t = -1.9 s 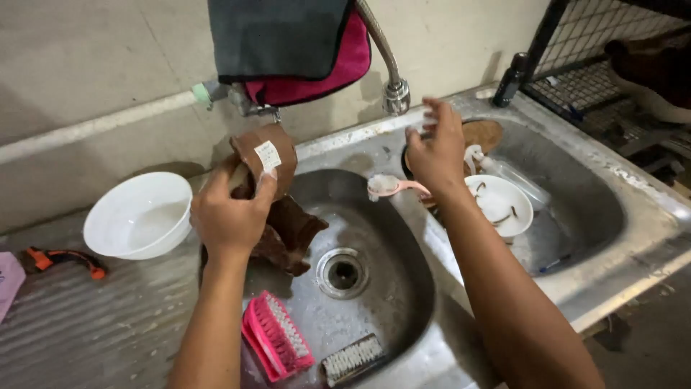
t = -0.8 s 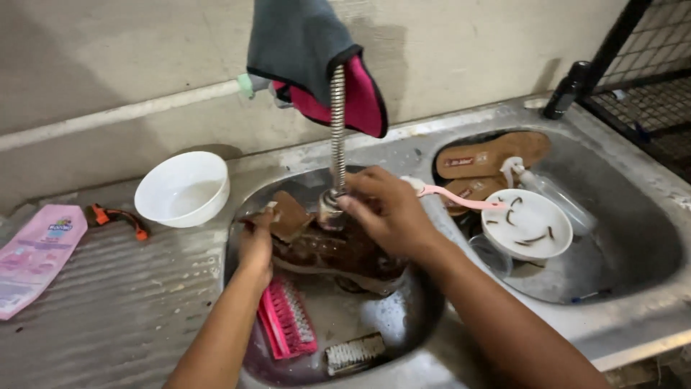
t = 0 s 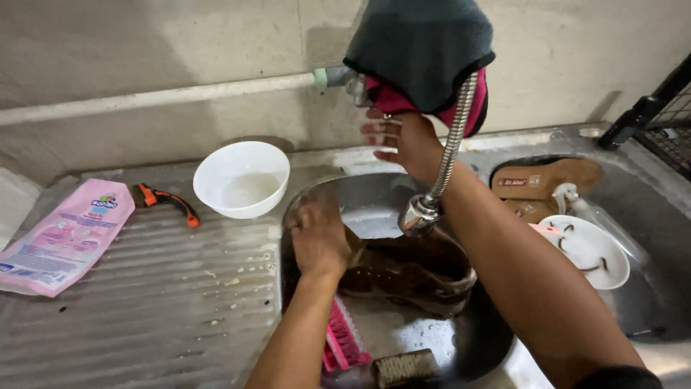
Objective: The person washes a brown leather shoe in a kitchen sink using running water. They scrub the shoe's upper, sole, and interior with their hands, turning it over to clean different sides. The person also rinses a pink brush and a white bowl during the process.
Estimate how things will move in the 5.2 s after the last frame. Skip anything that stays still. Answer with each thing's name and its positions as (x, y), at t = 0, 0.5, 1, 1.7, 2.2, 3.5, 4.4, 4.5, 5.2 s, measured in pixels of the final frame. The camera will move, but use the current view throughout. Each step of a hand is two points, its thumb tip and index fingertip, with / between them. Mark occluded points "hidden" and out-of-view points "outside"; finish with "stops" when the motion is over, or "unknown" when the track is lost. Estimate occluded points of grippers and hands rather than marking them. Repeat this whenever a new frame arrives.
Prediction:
pair of tan insoles with dark undersides: (542, 179) (542, 179) (523, 184) (545, 179) (542, 190) (400, 185) (389, 196) (392, 182) (370, 213)
left hand: (343, 238)/(331, 201) (379, 255)/(366, 226) (398, 254)/(382, 241) (395, 258)/(385, 241) (395, 256)/(388, 247) (382, 248)/(372, 237) (389, 235)/(383, 212) (393, 235)/(381, 185) (384, 243)/(360, 218)
right hand: (385, 111)/(370, 113) (380, 118)/(387, 99) (533, 181)/(527, 164) (518, 232)/(514, 167) (508, 216)/(513, 174) (432, 215)/(430, 206) (432, 236)/(434, 216) (439, 225)/(434, 192) (421, 243)/(426, 239)

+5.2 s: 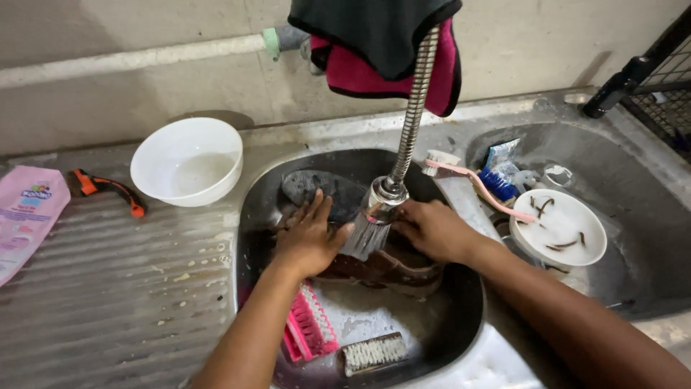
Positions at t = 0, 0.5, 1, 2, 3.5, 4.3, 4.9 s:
brown leather shoe: (369, 266) (368, 276) (359, 281) (368, 278) (367, 271) (371, 267) (371, 256)
pair of tan insoles with dark undersides: (337, 194) (332, 207) (327, 207) stops
bright pink scrub brush: (309, 324) (309, 324) (309, 324) (309, 324) (309, 324) (316, 327) (345, 335)
left hand: (352, 226)/(329, 199) (345, 221)/(327, 240) (326, 222)/(292, 226) (387, 256)/(358, 210) (300, 222)/(298, 183) (333, 225)/(337, 232) (332, 226)/(336, 234)
right hand: (392, 225)/(397, 220) (406, 224)/(400, 215) (386, 264)/(397, 249) (385, 252)/(391, 240) (402, 218)/(412, 212) (344, 347)/(347, 322) (366, 326)/(341, 305)

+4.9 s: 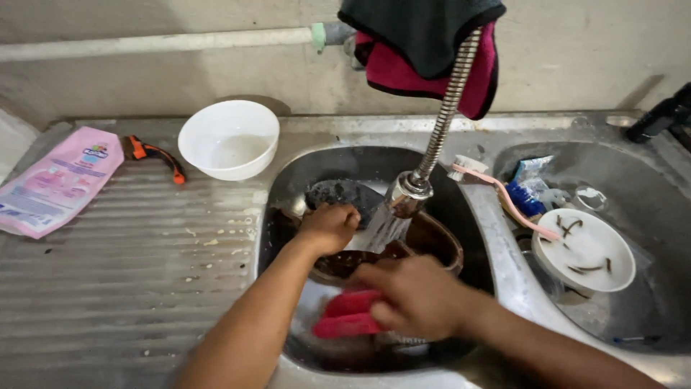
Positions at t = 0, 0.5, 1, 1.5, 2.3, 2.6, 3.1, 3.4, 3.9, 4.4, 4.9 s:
brown leather shoe: (387, 251) (389, 260) (391, 260) (390, 258) (385, 263) (383, 260) (382, 239) (378, 223) (370, 210) (364, 226) (381, 242)
bright pink scrub brush: (354, 314) (523, 155) (494, 134) (462, 128) stops
left hand: (353, 217)/(356, 226) (355, 214)/(357, 225) (357, 214)/(357, 227) (357, 215)/(358, 229) (397, 238)/(381, 235) (355, 236)/(337, 218) (344, 224)/(340, 205) (345, 220)/(339, 196) (339, 185)/(337, 177) (336, 180)/(337, 175) (348, 220)/(348, 203)
right hand: (375, 309)/(353, 287) (578, 148)/(555, 149) (510, 148)/(520, 134) (505, 148)/(493, 127) (409, 247)/(414, 210) (426, 244)/(422, 225) (438, 221)/(418, 201) (439, 235)/(418, 209) (422, 255)/(432, 168) (408, 279)/(406, 210) (433, 220)/(425, 199)

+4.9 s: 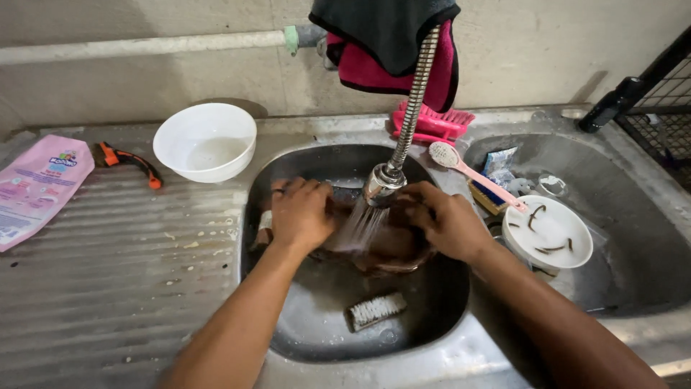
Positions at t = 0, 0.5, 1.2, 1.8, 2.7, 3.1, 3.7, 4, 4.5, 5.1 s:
brown leather shoe: (362, 236) (375, 261) (367, 264) (345, 238) (346, 245) (345, 245) (333, 214) (332, 215) (352, 254) (339, 261)
left hand: (329, 216)/(328, 200) (338, 246)/(345, 224) (387, 231)/(373, 210) (368, 252)/(362, 242) (367, 270)/(363, 262) (350, 247)/(346, 250) (332, 245)/(324, 248) (339, 248)/(333, 241) (365, 246)/(351, 232) (347, 248)/(348, 223)
right hand: (409, 211)/(401, 191) (475, 169)/(465, 158) (390, 247)/(386, 234) (379, 261)/(370, 256) (366, 267)/(375, 266) (358, 255)/(363, 230) (357, 261)/(372, 244) (366, 236)/(371, 238) (376, 213)/(394, 206) (351, 228)/(374, 232)

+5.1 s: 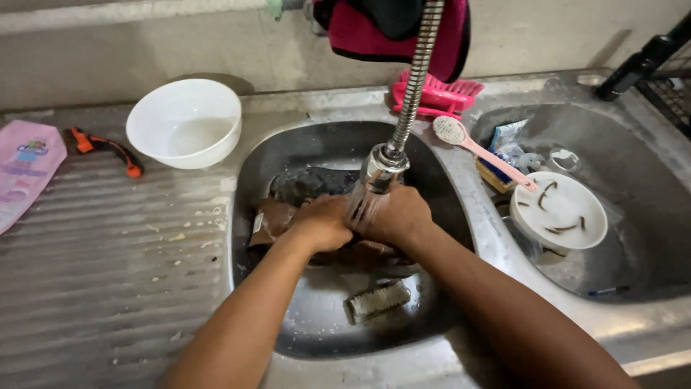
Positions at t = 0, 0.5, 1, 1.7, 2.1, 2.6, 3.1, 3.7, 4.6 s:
brown leather shoe: (340, 246) (345, 247) (352, 231) (343, 234) (347, 242) (353, 224) (346, 249) (349, 246) (365, 243)
left hand: (349, 233)/(350, 205) (358, 228)/(360, 182) (391, 275)/(370, 246) (339, 241)/(334, 231) (359, 235)/(349, 214) (348, 199)/(343, 176) (349, 245)/(327, 196) (339, 233)/(318, 218) (390, 259)/(381, 251)
right hand: (353, 211)/(377, 214) (343, 204)/(365, 203) (357, 177)/(373, 173) (336, 210)/(332, 206) (350, 231)/(376, 182) (366, 176)/(375, 176) (353, 246)/(371, 219) (359, 232)/(392, 203) (406, 206)/(406, 182)

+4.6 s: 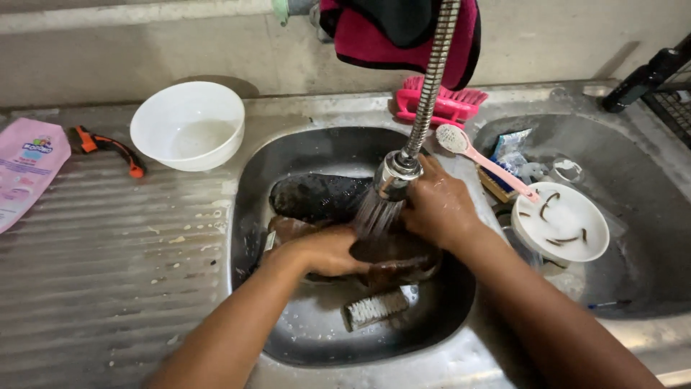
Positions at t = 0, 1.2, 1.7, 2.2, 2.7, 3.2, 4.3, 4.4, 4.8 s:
brown leather shoe: (362, 251) (348, 241) (334, 247) (353, 245) (363, 248) (365, 241) (412, 252) (411, 245) (398, 222)
left hand: (386, 267)/(378, 259) (385, 256)/(374, 245) (380, 250)/(373, 249) (370, 241)/(366, 231) (364, 237)/(352, 233) (359, 197)/(367, 203) (357, 182)/(364, 215) (362, 192)/(370, 215) (375, 207)/(345, 241)
right hand: (403, 214)/(404, 190) (409, 219)/(421, 203) (365, 260)/(368, 247) (364, 258)/(379, 255) (347, 281)/(388, 289) (397, 263)/(426, 249) (459, 184)/(458, 202) (466, 179)/(461, 198) (473, 183)/(477, 163)

